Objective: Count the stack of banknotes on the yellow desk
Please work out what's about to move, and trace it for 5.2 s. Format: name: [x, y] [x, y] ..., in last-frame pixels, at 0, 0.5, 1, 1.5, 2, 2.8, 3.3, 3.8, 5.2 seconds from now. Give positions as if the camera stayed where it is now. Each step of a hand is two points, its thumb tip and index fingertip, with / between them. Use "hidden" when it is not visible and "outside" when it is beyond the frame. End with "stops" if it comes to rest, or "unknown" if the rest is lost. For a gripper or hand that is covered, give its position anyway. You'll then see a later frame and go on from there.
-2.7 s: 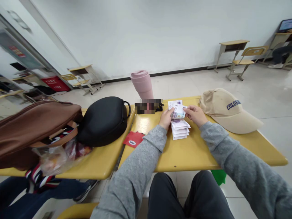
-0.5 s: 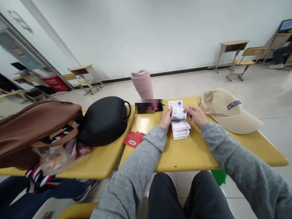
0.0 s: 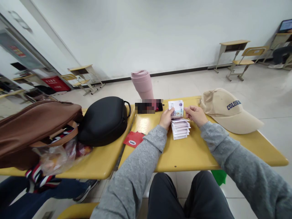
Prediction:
left hand: [175, 107]/[175, 108] [177, 110]/[176, 109] [173, 106]/[175, 108] [173, 107]/[175, 110] [174, 108]/[175, 109] [175, 109]/[176, 108] [179, 113]/[178, 111] [175, 109]/[176, 110] [174, 109]/[176, 110]

